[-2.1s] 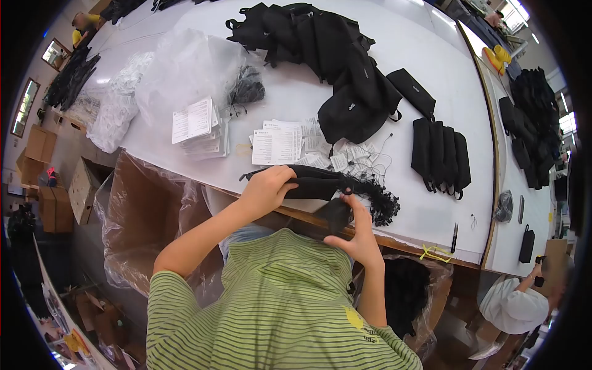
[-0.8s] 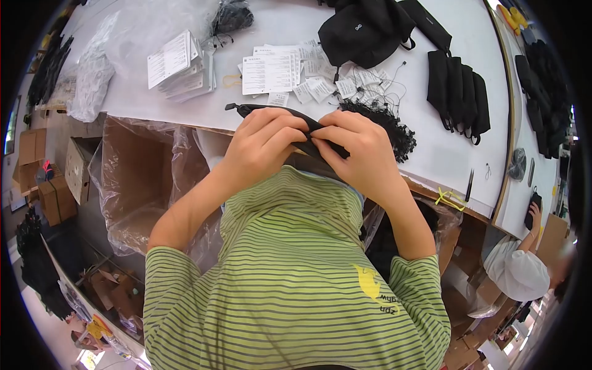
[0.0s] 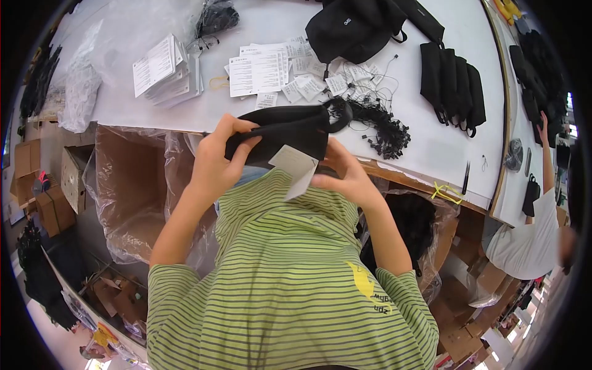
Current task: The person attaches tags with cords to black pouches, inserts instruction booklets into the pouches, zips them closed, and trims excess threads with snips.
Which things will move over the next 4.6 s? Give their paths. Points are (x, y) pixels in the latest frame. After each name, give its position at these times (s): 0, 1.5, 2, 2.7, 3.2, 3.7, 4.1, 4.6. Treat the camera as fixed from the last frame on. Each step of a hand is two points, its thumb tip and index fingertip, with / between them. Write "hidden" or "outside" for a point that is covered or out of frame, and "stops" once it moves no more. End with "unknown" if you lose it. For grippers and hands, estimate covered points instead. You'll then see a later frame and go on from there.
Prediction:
black zip pouch: (282, 134) (310, 155) (316, 139) (295, 125) (296, 129) (309, 129) (318, 122) (300, 114)
black and white hang tag cards: (294, 168) (400, 100) (336, 120) hidden hidden hidden hidden hidden
small white instruction booklet: (266, 100) (266, 100) (266, 100) (266, 100) (260, 89) hidden hidden hidden
left hand: (253, 140)/(248, 129) (291, 170)/(287, 157) (299, 146)/(305, 136) (262, 92)/(255, 86) (265, 98)/(253, 93) (304, 136)/(300, 122) (298, 115)/(285, 107) (306, 134)/(309, 119)
right hand: (310, 183)/(309, 140) (406, 101)/(397, 110) (342, 131)/(343, 118) (320, 155)/(326, 125) (325, 141)/(335, 135) (328, 141)/(334, 128) (348, 133)/(356, 123) (329, 133)/(337, 120)

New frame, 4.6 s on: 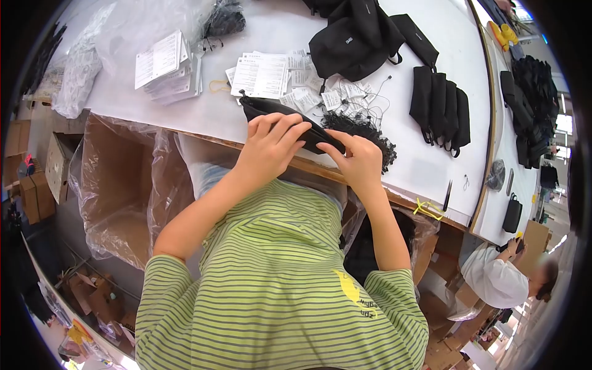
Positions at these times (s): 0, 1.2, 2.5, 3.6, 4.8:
black zip pouch: (296, 125) (283, 118) (259, 98) (483, 120) (465, 121)
black and white hang tag cards: hidden hidden hidden (267, 70) (249, 79)
left hand: (300, 145)/(305, 130) (290, 129)/(290, 116) (250, 94)/(262, 91) (253, 98)/(238, 73) (240, 83)/(234, 76)
right hand: (322, 146)/(331, 133) (319, 132)/(312, 121) (328, 154)/(343, 133) (483, 135)/(481, 137) (391, 119)/(395, 117)

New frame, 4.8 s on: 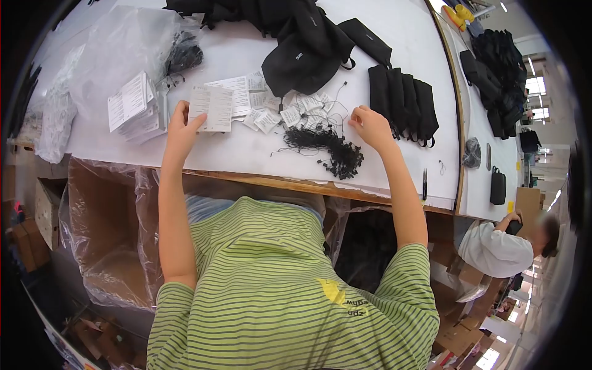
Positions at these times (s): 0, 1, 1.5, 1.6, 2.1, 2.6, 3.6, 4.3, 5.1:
black and white hang tag cards: (211, 109) (218, 130) (227, 135) (227, 137) (260, 148) (266, 152) (262, 163) (256, 162) (251, 161)
black tag cord: hidden (348, 95) (333, 113) (329, 117) (308, 143) (293, 138) (291, 143) (285, 147) (276, 149)
left hand: (203, 115)/(198, 108) (233, 146)/(227, 123) (243, 145)/(237, 126) (246, 149)/(239, 129) (257, 146)/(237, 144) (268, 155)/(248, 153) (255, 152)/(259, 142) (258, 155)/(255, 140) (262, 156)/(259, 148)
right hand: (352, 122)/(355, 120) (363, 90)/(362, 93) (351, 125)/(356, 119) (346, 124)/(350, 120) (304, 141)/(307, 139) (293, 144)/(298, 138) (289, 147)/(297, 142) (285, 149)/(293, 146) (278, 153)/(284, 149)

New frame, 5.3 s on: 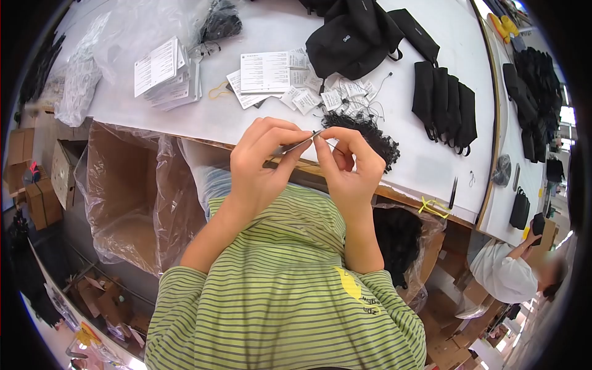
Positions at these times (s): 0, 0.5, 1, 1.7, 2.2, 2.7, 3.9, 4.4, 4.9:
black and white hang tag cards: (291, 146) (300, 163) (352, 144) (348, 155) (341, 153) hidden (299, 132) (294, 143) (331, 154)
black tag cord: (317, 134) (319, 143) (364, 146) (356, 160) (343, 155) (285, 136) (289, 152) (290, 158) (324, 149)
black zip pouch: hidden hidden hidden (312, 90) (296, 96) (273, 100) (266, 108) (266, 108) (294, 109)
black zip pouch with logo: hidden (372, 5) (361, 7) (344, 59) (339, 79) stops
black zip pouch: hidden hidden hidden (282, 7) (263, 45) stops
left hand: (299, 144)/(303, 135) (312, 139)/(310, 141) (363, 26)/(326, 7) (290, 45)/(319, 41) (297, 136)/(311, 126) (271, 143)/(274, 130) (285, 160)/(284, 154) (287, 165)/(284, 161) (286, 106)/(310, 109)
right hand: (318, 139)/(325, 136) (319, 149)/(325, 145) (364, 151)/(363, 154) (359, 163)/(358, 165) (345, 159)/(347, 157) (288, 139)/(292, 136) (306, 146)/(302, 148) (298, 156)/(302, 155) (347, 150)/(342, 153)

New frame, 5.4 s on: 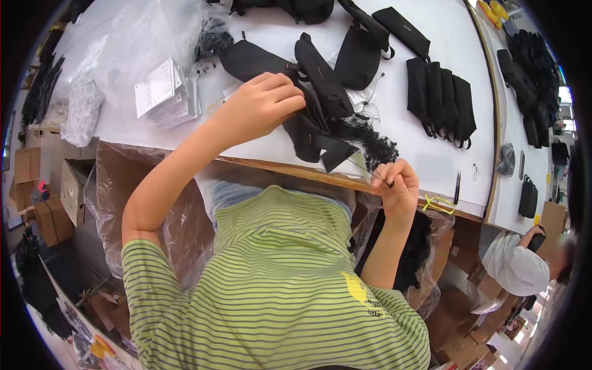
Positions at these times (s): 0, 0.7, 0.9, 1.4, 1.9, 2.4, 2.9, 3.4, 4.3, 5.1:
black and white hang tag cards: (339, 154) (380, 164) (378, 172) (393, 161) (407, 150) (373, 125) (387, 133) (344, 146) hidden hidden
black tag cord: (372, 173) (396, 194) (394, 186) (374, 178) (355, 170) (354, 174) hidden hidden hidden hidden
black zip pouch: (303, 125) (322, 139) (329, 143) (342, 156) (293, 197) (299, 202) (297, 186) (311, 158) (296, 156) (308, 159)
small white instruction booklet: hidden hidden hidden (303, 121) (303, 121) (303, 121) (303, 121) (303, 121) (309, 120) (298, 145)
left hand: (286, 113)/(296, 106) (295, 137)/(306, 128) (302, 141)/(312, 134) (317, 164)/(316, 151) (282, 211)/(285, 199) (292, 216)/(288, 209) (286, 202)/(290, 176) (307, 169)/(306, 158) (295, 126)/(295, 113) (295, 152)/(295, 146)
right hand: (400, 177)/(389, 182) (416, 193)/(407, 198) (409, 187)/(403, 189) (343, 189)/(352, 166) (412, 176)/(399, 160) (383, 126)/(368, 133) (394, 133)/(385, 133) (352, 152)/(355, 145) (312, 162)/(321, 154) (314, 161)/(330, 149)

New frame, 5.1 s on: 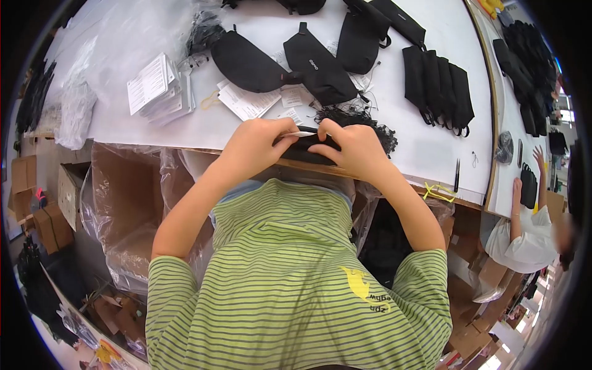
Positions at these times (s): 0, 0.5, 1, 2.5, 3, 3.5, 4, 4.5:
black zip pouch: (307, 148) (316, 140) (316, 133) (309, 158) (274, 128) (285, 117) (299, 132) (491, 91)
left hand: (293, 142)/(293, 136) (308, 152)/(308, 134) (311, 142)/(316, 132) (319, 150)/(314, 132) (270, 102)/(278, 103) (255, 105)/(273, 95) (262, 131)/(261, 107) (236, 103)/(221, 89)
right hand: (313, 151)/(328, 137) (330, 136)/(333, 133) (352, 147)/(349, 135) (341, 111)/(342, 97) (306, 176)/(309, 170) (301, 168)/(312, 137) (338, 146)/(341, 135) (498, 123)/(499, 122)

